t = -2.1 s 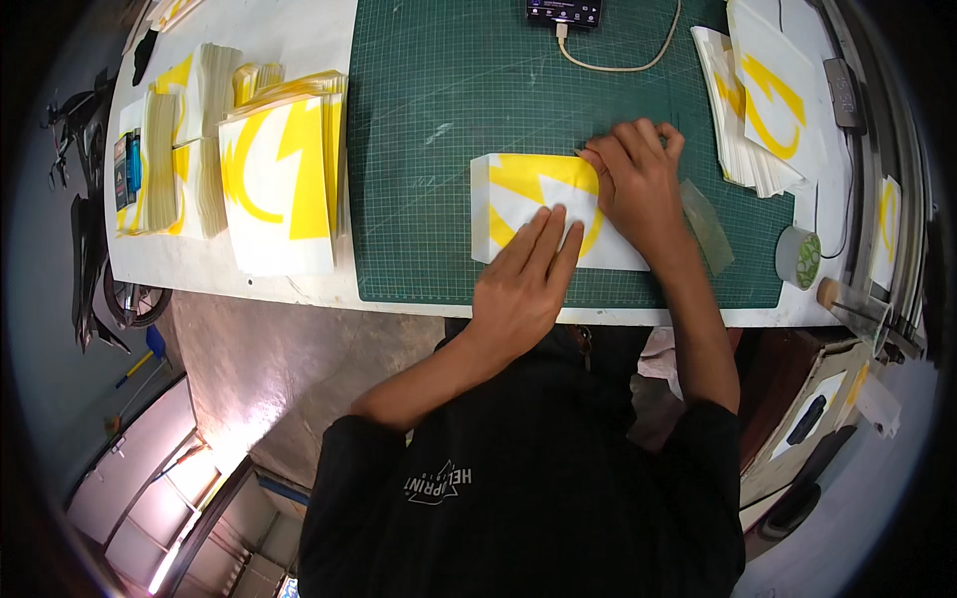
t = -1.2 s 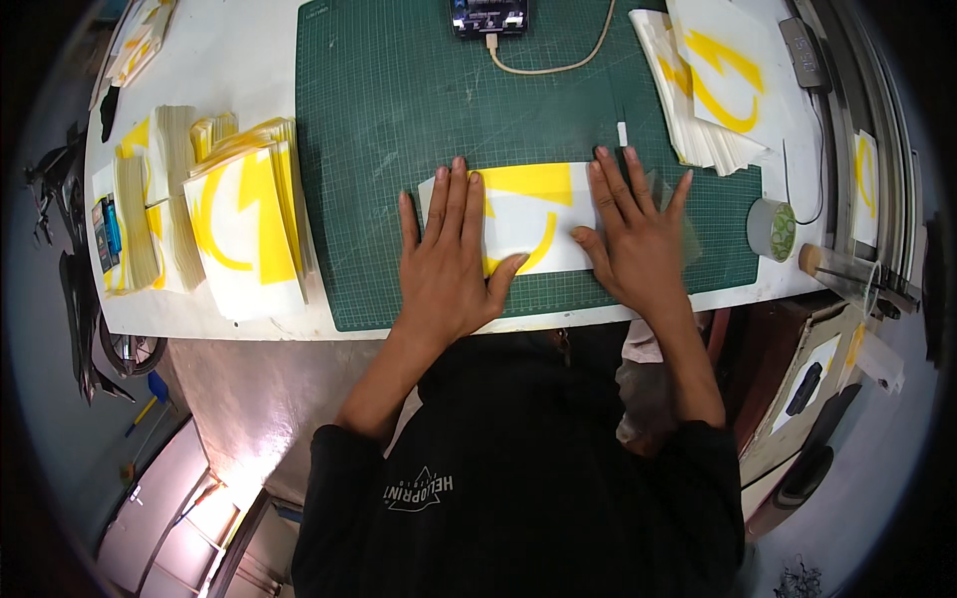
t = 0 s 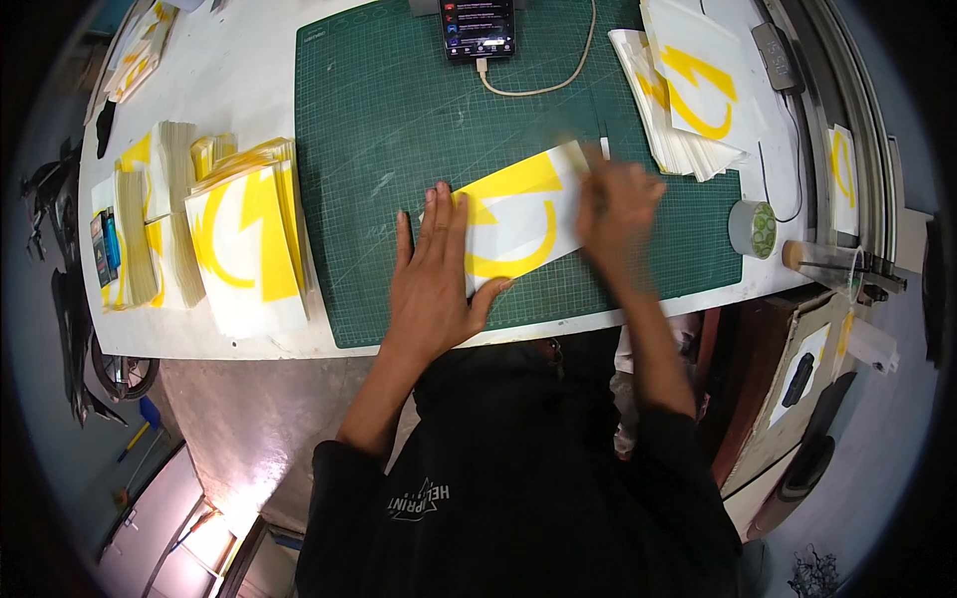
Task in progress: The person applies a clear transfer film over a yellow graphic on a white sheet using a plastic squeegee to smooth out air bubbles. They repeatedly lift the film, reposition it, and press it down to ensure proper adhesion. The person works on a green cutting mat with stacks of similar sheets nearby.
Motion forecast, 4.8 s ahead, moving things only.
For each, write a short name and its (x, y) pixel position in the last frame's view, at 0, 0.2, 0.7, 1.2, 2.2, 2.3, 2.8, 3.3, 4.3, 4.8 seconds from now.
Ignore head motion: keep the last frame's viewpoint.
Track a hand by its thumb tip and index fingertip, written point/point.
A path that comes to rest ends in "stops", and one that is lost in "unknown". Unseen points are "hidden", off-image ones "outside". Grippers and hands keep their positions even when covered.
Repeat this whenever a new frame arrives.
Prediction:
white paper bag with yellow logo: (517, 217) (522, 224) (530, 216) (523, 213) (523, 201) (522, 201) (518, 223) (478, 272) (232, 264) (232, 264)
white paper bag with yellow logo: hidden hidden hidden hidden hidden hidden hidden hidden (494, 254) (541, 272)
translucent plastic squeegee: (595, 161) (609, 150) (489, 315) (574, 317) (554, 264) (549, 263) (651, 203) (646, 211) (657, 211) (657, 211)
left hand: (510, 278)/(456, 196) (527, 295)/(478, 236) (526, 184)/(524, 165) (501, 216)/(495, 151) (533, 287)/(550, 212) (530, 297)/(550, 212) (521, 269)/(513, 208) (452, 267)/(437, 220) (411, 258)/(448, 253) (437, 255)/(438, 229)
right hand: (585, 183)/(587, 163) (616, 174)/(620, 149) (489, 326)/(472, 304) (577, 344)/(576, 334) (551, 272)/(537, 249) (558, 271)/(547, 249) (643, 233)/(662, 208) (609, 202)/(637, 165) (569, 253)/(589, 221) (634, 247)/(633, 249)

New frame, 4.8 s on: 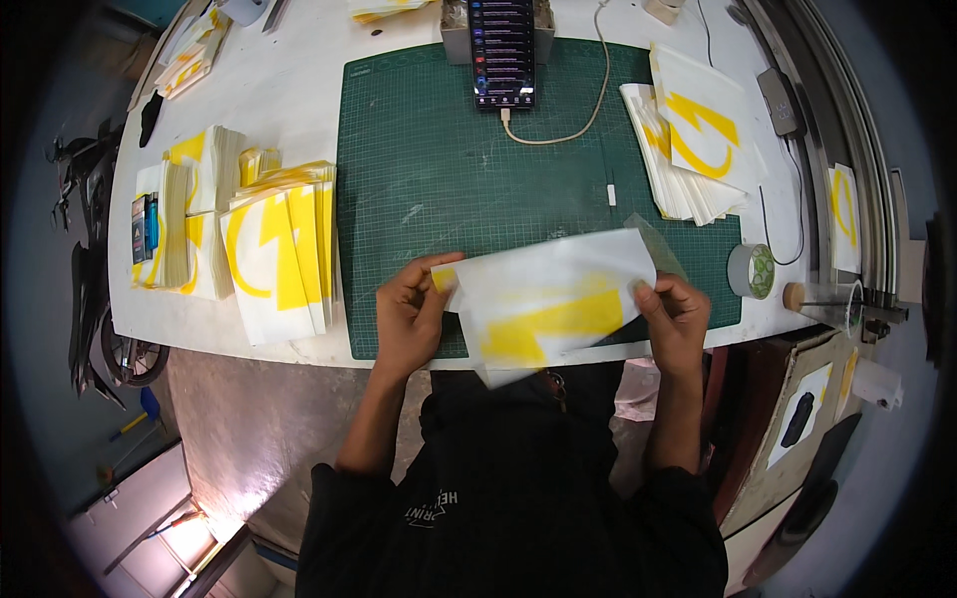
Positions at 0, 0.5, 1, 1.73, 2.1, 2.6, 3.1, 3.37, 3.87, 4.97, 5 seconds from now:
white paper bag with yellow logo: (547, 303) (548, 305) (533, 275) (534, 267) (522, 221) (525, 214) (517, 219) stops
left hand: (455, 281)/(458, 258) (462, 272)/(458, 245) (472, 247)/(489, 248) (459, 228)/(478, 235) (487, 260)/(445, 192) (502, 281)/(509, 253) (491, 291)/(511, 264) (501, 316)/(502, 274) (501, 323)/(502, 275) (458, 268)/(471, 246) (457, 268)/(470, 245)
right hand: (634, 285)/(633, 287) (617, 336)/(577, 287) (645, 244)/(577, 239) (609, 239)/(594, 244) (577, 260)/(585, 242) (570, 244)/(584, 231) (567, 288)/(564, 270) (571, 302)/(572, 286) (539, 319)/(540, 289) (547, 279)/(553, 267) (547, 279)/(553, 267)

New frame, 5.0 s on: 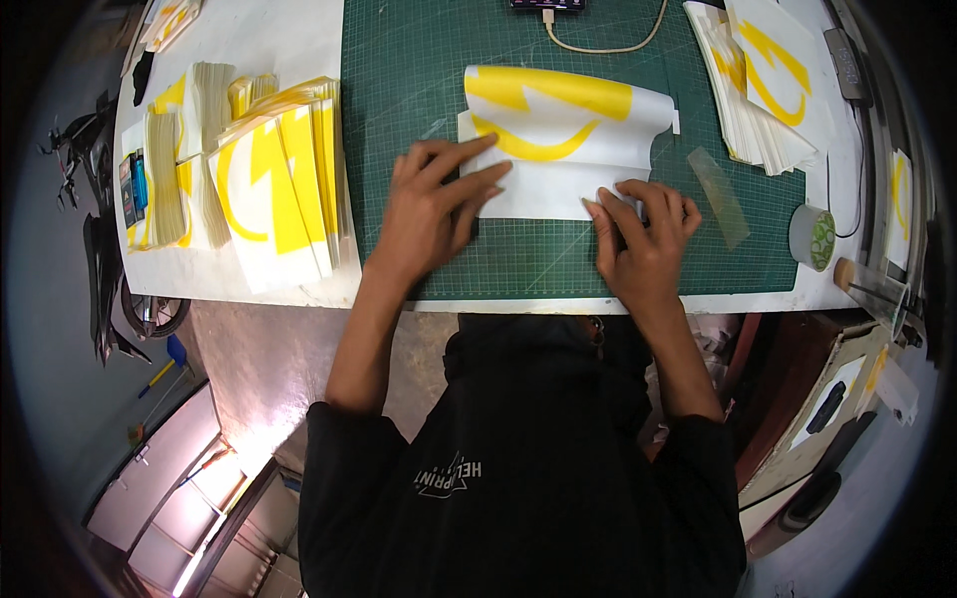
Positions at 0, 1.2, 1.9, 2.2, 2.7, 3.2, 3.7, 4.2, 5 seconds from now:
white paper bag with yellow logo: (564, 147) (565, 141) (565, 145) (560, 152) (566, 181) (558, 174) (566, 176) (569, 180) (567, 197)
left hand: (487, 193)/(504, 167) (486, 189)/(494, 156) (487, 190)/(494, 153) (490, 210)/(493, 165) (531, 250)/(538, 179) (497, 259)/(510, 109) (494, 257)/(504, 102) (532, 216)/(543, 181) (532, 261)/(538, 232)
right hand: (594, 211)/(603, 198) (482, 276)/(489, 221) (637, 259)/(656, 224) (596, 221)/(587, 196) (590, 241)/(591, 192) (590, 238)/(607, 120) (630, 190)/(654, 113) (604, 216)/(590, 180) (597, 266)/(598, 243)

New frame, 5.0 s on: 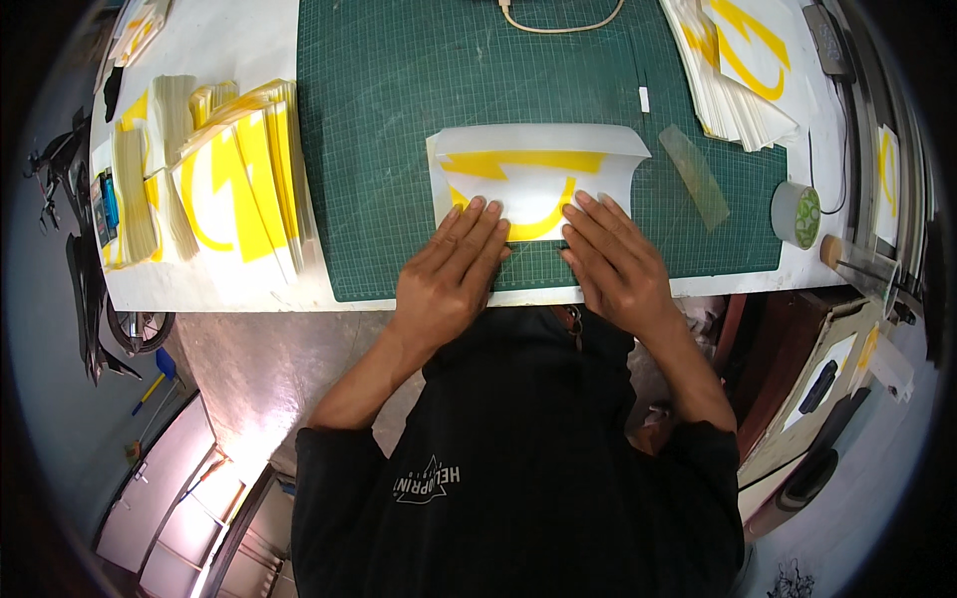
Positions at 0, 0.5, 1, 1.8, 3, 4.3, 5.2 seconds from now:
white paper bag with yellow logo: (534, 184) (534, 183) (534, 183) (534, 182) (532, 186) (544, 161) (540, 165)
translucent plastic squeegee: (694, 176) (694, 176) (694, 176) (694, 176) (694, 176) (573, 207) (614, 108)
left hand: (501, 252)/(505, 222) (501, 253)/(503, 223) (506, 273)/(503, 225) (534, 265)/(508, 203) (550, 230)/(474, 134) (509, 232)/(469, 150) (517, 232)/(486, 171)
right hand: (569, 254)/(568, 230) (573, 254)/(565, 230) (572, 253)/(568, 231) (613, 240)/(625, 210) (559, 139)/(577, 126) (591, 235)/(601, 213) (620, 132)/(617, 102)

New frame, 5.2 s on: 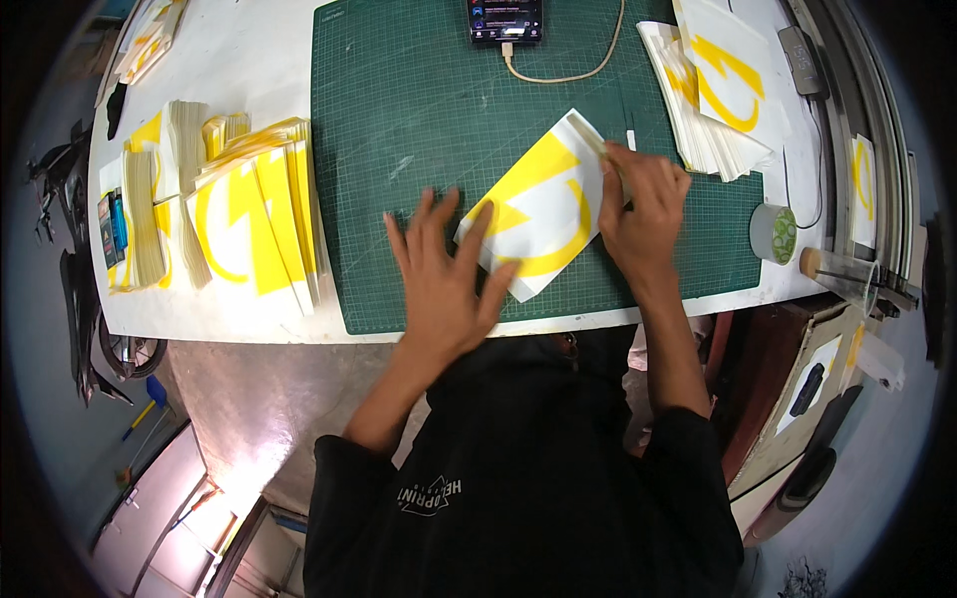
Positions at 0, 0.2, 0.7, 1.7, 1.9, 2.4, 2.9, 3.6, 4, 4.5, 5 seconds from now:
white paper bag with yellow logo: (538, 206) (543, 205) (520, 187) (513, 174) (497, 191) (464, 256) (257, 257) (252, 250) stops
white paper bag with yellow logo: hidden hidden hidden hidden hidden hidden (678, 101) (543, 256) (574, 256) (573, 249) (534, 241)
translucent plastic squeegee: (603, 151) (595, 197) (570, 306) (633, 206) (665, 187) (689, 196) stops
left hand: (518, 268)/(488, 212) (478, 163)/(507, 144) (503, 217)/(498, 182) (527, 265)/(539, 197) (524, 250)/(520, 194) (428, 261)/(418, 220) (218, 271)/(184, 268) (438, 259)/(459, 231) (455, 243)/(461, 203) (477, 244)/(484, 211) (461, 225)/(428, 206)
right hand: (608, 172)/(605, 146) (545, 217)/(531, 195) (590, 323)/(586, 316) (643, 221)/(651, 194) (658, 209)/(678, 183) (655, 168)/(677, 131) (683, 183)/(683, 179) (628, 248)/(628, 231) (678, 250)/(682, 249) (637, 276)/(621, 242) (606, 209)/(568, 203)

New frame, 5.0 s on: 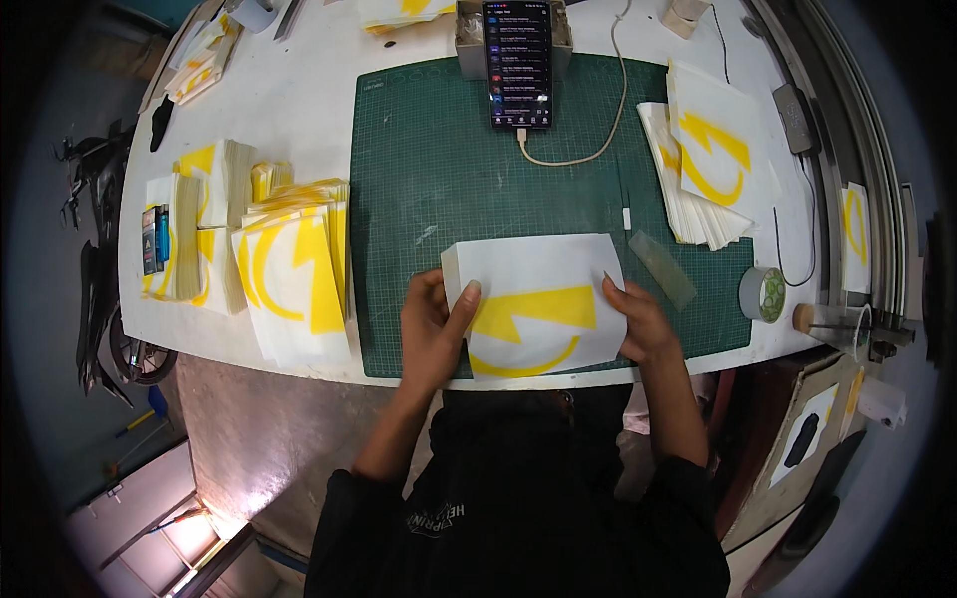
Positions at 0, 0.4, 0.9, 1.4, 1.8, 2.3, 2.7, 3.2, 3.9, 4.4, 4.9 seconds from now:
white paper bag with yellow logo: (538, 305) (545, 292) (520, 299) (529, 297) (526, 292) (550, 289) (540, 256) (532, 251) (524, 265) (520, 270) (512, 261)
left hand: (475, 287)/(447, 268) (492, 280)/(488, 277) (448, 282)/(469, 290) (458, 277)/(478, 289) (454, 275)/(478, 285) (478, 326)/(502, 270) (494, 295)/(485, 244) (476, 281)/(442, 240) (528, 339)/(539, 305) (530, 337)/(534, 311) (489, 328)/(494, 298)
right hand: (604, 278)/(571, 272) (621, 272)/(579, 263) (569, 165)/(578, 135) (574, 150)/(587, 123) (589, 341)/(588, 323) (623, 286)/(601, 276) (592, 288)/(602, 296) (586, 280)/(603, 287) (579, 297)/(594, 293) (569, 338)/(582, 309) (560, 330)/(566, 300)

